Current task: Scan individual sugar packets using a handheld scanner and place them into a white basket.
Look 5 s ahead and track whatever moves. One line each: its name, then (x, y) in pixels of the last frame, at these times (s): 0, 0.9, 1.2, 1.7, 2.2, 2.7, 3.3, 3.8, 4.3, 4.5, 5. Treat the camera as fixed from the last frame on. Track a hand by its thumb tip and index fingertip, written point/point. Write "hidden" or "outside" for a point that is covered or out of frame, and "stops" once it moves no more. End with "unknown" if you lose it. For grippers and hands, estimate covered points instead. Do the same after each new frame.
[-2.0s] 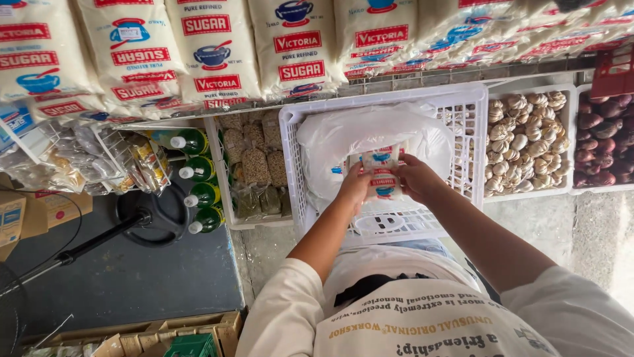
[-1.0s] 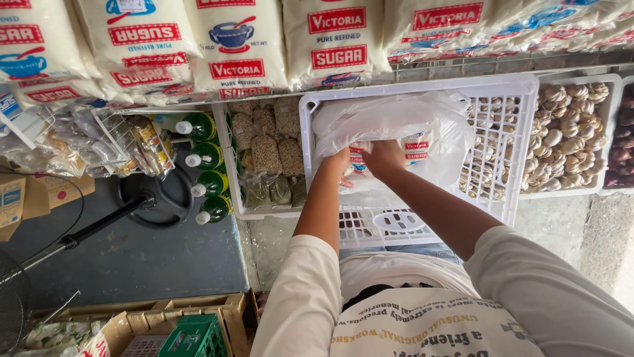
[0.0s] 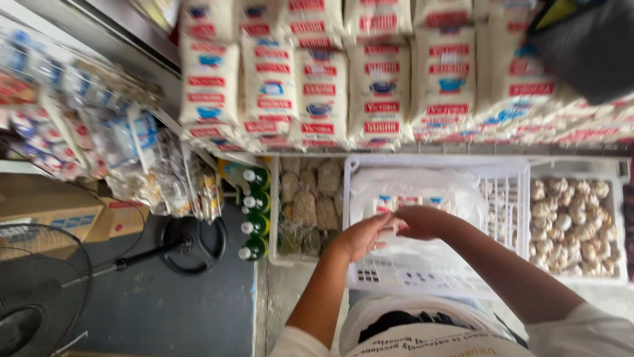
grey cloth with black trim: (584, 45) (584, 45) (584, 45) (584, 45) (584, 45) (584, 45) (594, 31) (461, 163) (450, 235) (538, 204) (518, 194)
Victoria sugar packet: (209, 84) (209, 59) (214, 63) (214, 63) (316, 113) (427, 177) (468, 195) (469, 209) (457, 178) (460, 184) (470, 200)
left hand: (385, 215)/(393, 215) (217, 71)/(180, 68) (220, 82)/(191, 78) (220, 85)/(191, 77) (307, 137)/(298, 126) (411, 169)/(421, 157) (430, 166)/(466, 175) (433, 161)/(467, 163) (422, 152)/(459, 159) (439, 167)/(448, 156) (459, 181)/(464, 168)
right hand: (398, 236)/(389, 224) (253, 34)/(254, 15) (229, 28)/(253, 22) (232, 45)/(247, 31) (328, 79)/(337, 70) (447, 139)/(451, 132) (606, 63)/(617, 13) (481, 194)/(460, 161) (484, 264)/(460, 242) (567, 211)/(553, 192) (492, 210)/(494, 180)

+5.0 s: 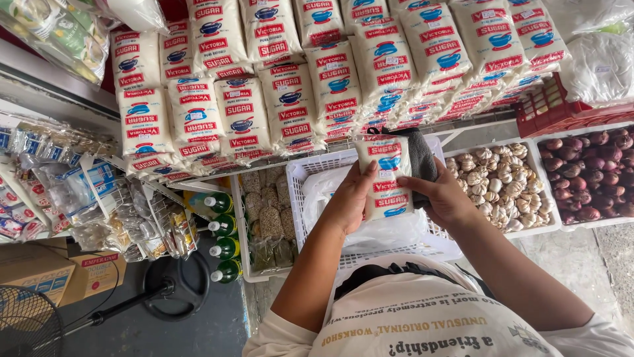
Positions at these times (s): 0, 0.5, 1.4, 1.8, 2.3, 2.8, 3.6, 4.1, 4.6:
grey cloth with black trim: (421, 164) (385, 171) (354, 221) (389, 63) (405, 34) stops
Victoria sugar packet: (386, 178) (368, 187) (341, 180) (334, 183) (333, 181) (358, 191) (372, 224) (360, 224) (360, 221)
left hand: (371, 165)/(380, 154) (343, 161)/(375, 152) (306, 170)/(337, 149) (299, 171)/(327, 151) (303, 165)/(327, 146) (326, 184)/(330, 169) (363, 223)/(362, 218) (357, 226)/(344, 213) (349, 214)/(345, 211)
right hand: (402, 182)/(402, 157) (390, 188)/(396, 162) (385, 223)/(363, 204) (415, 53)/(409, 49) (369, 153)/(366, 132) (368, 186)/(360, 176) (370, 213)/(367, 212) (358, 214)/(359, 207) (363, 217)/(372, 203)

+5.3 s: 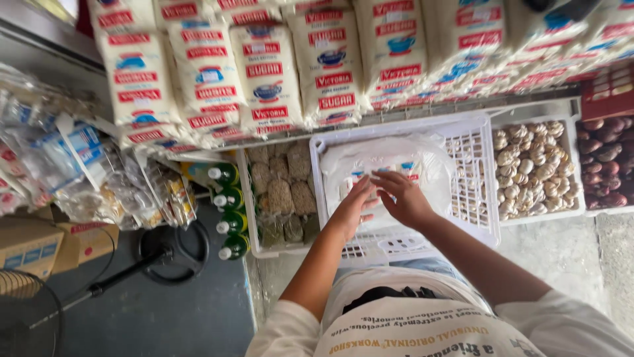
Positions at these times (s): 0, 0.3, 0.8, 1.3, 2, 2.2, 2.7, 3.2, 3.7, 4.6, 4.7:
grey cloth with black trim: (563, 8) (563, 8) outside outside (145, 25) (143, 34) (157, 61) (229, 101) (361, 165) (346, 233) (350, 233)
Victoria sugar packet: (206, 71) (206, 71) (206, 71) (206, 71) (185, 59) (174, 47) (184, 61) (228, 136) (321, 192) (355, 177) (355, 179)
left hand: (369, 187)/(368, 176) (375, 177)/(371, 158) (369, 150)/(374, 138) (229, 112)/(195, 108) (221, 75)/(180, 56) (231, 74)/(190, 53) (226, 77)/(198, 53) (243, 144)/(235, 91) (299, 163)/(316, 136) (308, 152)/(346, 147) (309, 155)/(344, 146)
right hand: (380, 193)/(373, 178) (388, 187)/(375, 171) outside outside (239, 42)/(228, 3) (230, 60)/(222, 19) (234, 76)/(235, 38) (289, 105)/(291, 75) (385, 163)/(390, 141) (363, 251)/(346, 222) (370, 239)/(350, 220)

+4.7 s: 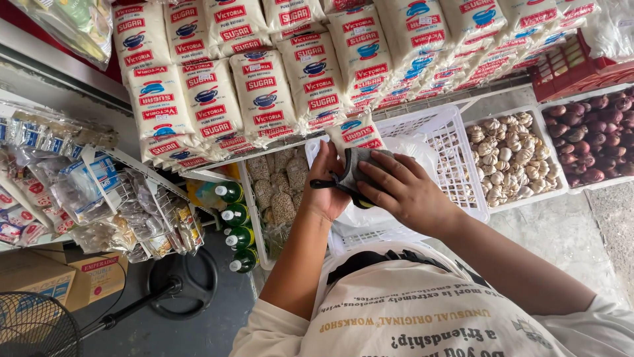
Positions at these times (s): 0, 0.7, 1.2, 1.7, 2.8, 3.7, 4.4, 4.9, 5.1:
grey cloth with black trim: (361, 177) (420, 150) (401, 132) (340, 176) hidden hidden hidden hidden hidden
Victoria sugar packet: (359, 147) (383, 166) (370, 165) (366, 152) (339, 167) (377, 180) (364, 193) (348, 198) (350, 201)
left hand: (319, 142)/(346, 132) (348, 164)/(372, 158) (336, 160)/(366, 152) (307, 164)/(342, 156) (347, 177)/(345, 157) (374, 207)/(355, 183) (366, 208)/(350, 193) (348, 210)/(348, 208) (338, 197)/(339, 199)
right hand: (378, 201)/(360, 183) (409, 159)/(408, 133) (398, 143)/(402, 115) (347, 200)/(331, 176) (452, 46)/(441, 46) (388, 181)/(376, 170) (367, 190)/(368, 182) (350, 210)/(354, 192) (359, 217)/(359, 193)

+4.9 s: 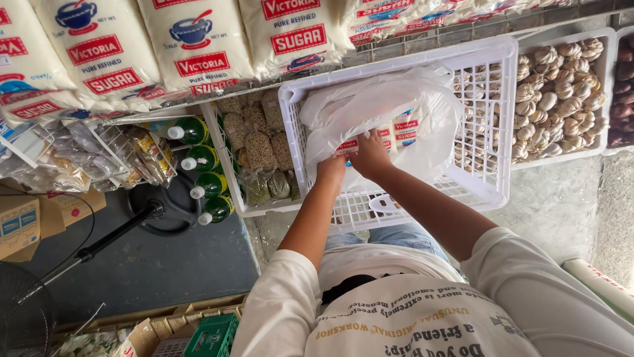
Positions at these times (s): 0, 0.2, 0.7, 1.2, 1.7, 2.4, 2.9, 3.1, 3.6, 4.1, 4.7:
grey cloth with black trim: hidden hidden hidden outside outside outside outside outside (243, 52) (384, 53) (311, 153)
Victoria sugar packet: (15, 40) (15, 40) (15, 40) (15, 40) (15, 40) outside outside (26, 58) (228, 130) (325, 146) (324, 179)
left hand: (349, 154)/(349, 151) (338, 140)/(339, 138) (348, 140)/(351, 139) (258, 117)/(295, 99) (110, 91)/(131, 59) (27, 9)/outside (28, 53)/outside (81, 89)/(32, 29) (193, 99)/(237, 74) (292, 121)/(324, 103) (245, 112)/(333, 97)
right hand: (350, 156)/(358, 134) (360, 168)/(363, 138) (368, 172)/(364, 150) outside outside outside outside outside (230, 85)/(242, 36) (383, 72)/(403, 21) (336, 191)/(297, 153)

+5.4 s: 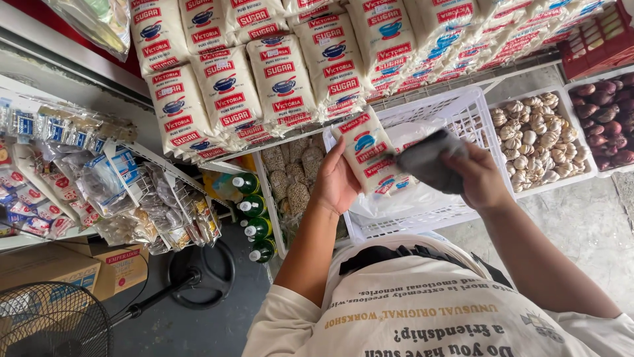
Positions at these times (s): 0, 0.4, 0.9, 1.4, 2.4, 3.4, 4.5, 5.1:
grey cloth with black trim: (433, 162) (409, 160) (419, 159) (418, 162) (372, 193) hidden hidden hidden
Victoria sugar packet: (371, 154) (370, 147) (376, 154) (384, 161) (351, 161) (330, 170) (398, 175) (398, 171)
left hand: (338, 138)/(364, 129) (348, 136)/(355, 121) (353, 146)/(323, 127) (361, 157)/(388, 142) (297, 156)/(369, 142) (291, 167)/(317, 148) (395, 190)/(385, 176) (404, 192)/(382, 172)
right hand: (444, 159)/(432, 151) (403, 167)/(393, 156) (409, 169)/(403, 155) (419, 150)/(406, 154) (400, 215)/(368, 203) unknown

